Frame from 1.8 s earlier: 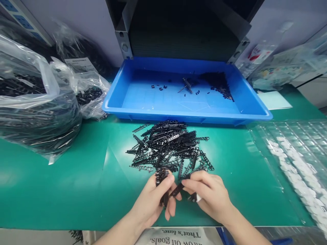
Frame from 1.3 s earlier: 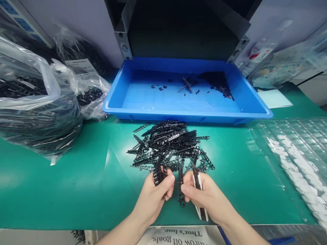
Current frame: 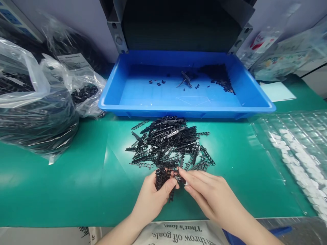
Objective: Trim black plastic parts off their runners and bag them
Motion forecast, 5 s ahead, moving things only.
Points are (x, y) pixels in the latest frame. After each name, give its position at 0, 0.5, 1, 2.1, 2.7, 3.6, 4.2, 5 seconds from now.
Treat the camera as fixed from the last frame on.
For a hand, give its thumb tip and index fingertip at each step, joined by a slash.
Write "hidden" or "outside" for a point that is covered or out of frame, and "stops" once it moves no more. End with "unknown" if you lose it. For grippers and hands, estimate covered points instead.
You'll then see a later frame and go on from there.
white-handled snips: hidden hidden hidden (211, 165) (188, 193) (185, 181) (189, 171) (192, 173)
bunch of black plastic runners: (163, 179) (168, 180) (167, 180) (155, 174) (161, 175) (163, 176) (155, 175) (164, 173)
left hand: (178, 175)/(174, 185) (179, 179)/(176, 187) (178, 180)/(176, 184) (170, 171)/(168, 182) (176, 173)/(174, 170) (179, 176)/(176, 176) (169, 171)/(167, 174) (180, 179)/(177, 176)
right hand: (188, 184)/(175, 171) (190, 185)/(178, 172) (189, 183)/(176, 171) (201, 164)/(209, 174) (178, 189)/(182, 202) (186, 181)/(177, 168) (186, 171)/(180, 159) (186, 169)/(176, 163)

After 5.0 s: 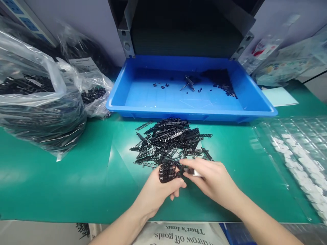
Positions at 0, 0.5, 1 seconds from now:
white-handled snips: (195, 173) (184, 176) (184, 177)
left hand: (184, 179)/(180, 176) (182, 171)/(175, 172) (182, 172)/(176, 173)
right hand: (189, 169)/(179, 163) (187, 177)/(178, 165) (187, 177)/(177, 166)

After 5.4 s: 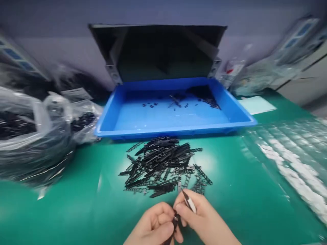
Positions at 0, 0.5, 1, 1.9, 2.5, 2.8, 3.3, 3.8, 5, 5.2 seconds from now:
white-handled snips: (190, 202) (191, 204) (175, 208) (174, 211) (214, 190) (224, 183) (201, 209) (182, 206) (180, 209) (180, 209)
bunch of black plastic runners: (173, 225) (170, 228) (166, 205) (166, 205) (164, 201) (154, 207) (167, 217) (160, 205) stops
black plastic runner strip: (203, 174) (203, 174) (203, 174) (203, 174) (203, 174) (204, 170) (181, 215) (174, 199) stops
left hand: (170, 223)/(173, 226) (170, 219)/(176, 219) (170, 206)/(166, 204) (170, 204)/(166, 205) (169, 198)/(166, 204) (164, 198)/(163, 215) (184, 220)/(185, 215) (174, 203)/(173, 200) (174, 200)/(172, 210) (175, 201)/(172, 209)
right hand: (173, 204)/(178, 212) (175, 202)/(173, 211) (179, 212)/(166, 197) (179, 214)/(165, 198) (202, 189)/(198, 179) (214, 181)/(212, 181) (187, 207)/(192, 218) (184, 210)/(174, 197) (184, 212)/(172, 196) (183, 212)/(172, 196)

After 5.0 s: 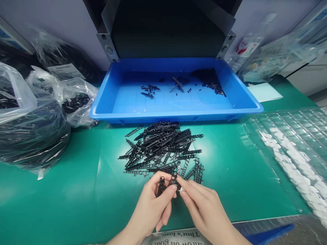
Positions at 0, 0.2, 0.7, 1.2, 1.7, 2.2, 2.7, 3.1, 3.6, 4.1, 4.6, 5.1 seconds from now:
white-handled snips: (180, 189) (181, 189) (196, 183) (212, 174) (199, 176) (183, 187) (181, 187) (183, 187) (211, 169) (208, 175) (210, 190) (205, 189)
bunch of black plastic runners: (161, 186) (162, 187) (157, 182) (162, 191) (167, 190) (161, 186) (161, 185) (162, 185) (165, 184) (169, 189) (174, 193) (171, 193)
black plastic runner strip: hidden hidden hidden (198, 175) (183, 182) (176, 181) (175, 180) (175, 180) hidden hidden hidden hidden
black plastic runner strip: hidden hidden hidden hidden hidden (201, 174) (201, 174) (201, 174) (201, 174) (201, 183) (198, 216) (183, 195)
left hand: (176, 181)/(173, 190) (176, 182)/(173, 189) (172, 175)/(169, 186) (174, 182)/(179, 180) (186, 190)/(183, 187) (177, 183)/(174, 189) (176, 182)/(172, 190) (176, 180)/(172, 189) (178, 180)/(175, 197) (181, 184)/(180, 200) (190, 199)/(181, 202) (189, 203)/(179, 197)
right hand: (185, 191)/(173, 178) (184, 191)/(173, 177) (191, 181)/(185, 168) (201, 176)/(197, 173) (190, 177)/(185, 175) (186, 188)/(176, 177) (185, 188)/(176, 176) (188, 189)/(177, 174) (204, 170)/(205, 171) (198, 175)/(210, 183) (197, 192)/(199, 196) (190, 188)/(191, 196)

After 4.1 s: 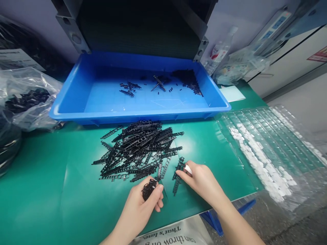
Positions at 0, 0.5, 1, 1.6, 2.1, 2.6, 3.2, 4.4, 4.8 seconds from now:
white-handled snips: (188, 169) (187, 184) (183, 184) (176, 184) (166, 190) (162, 189) (187, 161) (162, 184) (161, 184)
bunch of black plastic runners: (149, 189) (154, 192) (152, 193) (146, 191) (146, 190) (143, 189) (144, 186) stops
black plastic runner strip: (178, 179) (168, 213) (155, 194) (147, 181) (147, 183) (146, 183) hidden hidden hidden
black plastic runner strip: (176, 167) (176, 167) (176, 167) (176, 167) (176, 167) (176, 167) (175, 169) (156, 176) (154, 177)
left hand: (161, 183)/(161, 199) (169, 195)/(162, 200) (169, 200)/(160, 196) (161, 189)/(156, 190) (159, 186)/(159, 184) (156, 183)/(154, 187) (159, 183)/(157, 190) (158, 181)/(153, 187) (158, 180)/(152, 187)
right hand: (179, 171)/(189, 177) (175, 187)/(178, 191) (168, 185)/(170, 192) (168, 188)/(163, 182) (168, 192)/(158, 181) (165, 191)/(156, 179) (184, 163)/(179, 160) (165, 185)/(156, 175) (164, 187)/(155, 175)

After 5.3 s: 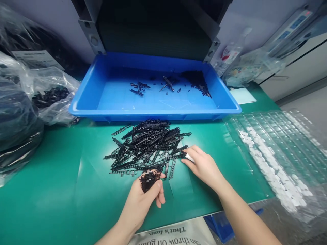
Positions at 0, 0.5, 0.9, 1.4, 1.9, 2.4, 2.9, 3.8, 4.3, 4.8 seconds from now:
white-handled snips: (189, 157) (195, 171) (199, 189) (186, 178) (172, 184) (171, 184) (186, 166) (172, 178) (170, 181) (168, 178)
bunch of black plastic runners: (149, 180) (140, 180) (144, 183) (154, 182) (154, 183) (153, 183) (147, 179) (151, 179) (151, 181) (147, 178)
black plastic runner strip: (177, 157) (179, 174) (179, 192) (164, 177) (165, 175) (164, 175) hidden hidden hidden hidden
left hand: (162, 177)/(162, 179) (155, 173)/(152, 181) (159, 176)/(156, 183) (171, 184)/(168, 182) (167, 180)/(164, 181) (166, 180)/(161, 186) (160, 176)/(160, 186) (165, 178)/(163, 177) (164, 179)/(162, 179) (161, 174)/(157, 176)
right hand: (185, 157)/(183, 154) (186, 180)/(187, 172) (189, 189)/(186, 191) (180, 183)/(173, 169) (174, 185)/(165, 175) (174, 186)/(165, 175) (178, 168)/(174, 159) (173, 179)/(164, 171) (172, 182)/(162, 172) (167, 179)/(162, 167)

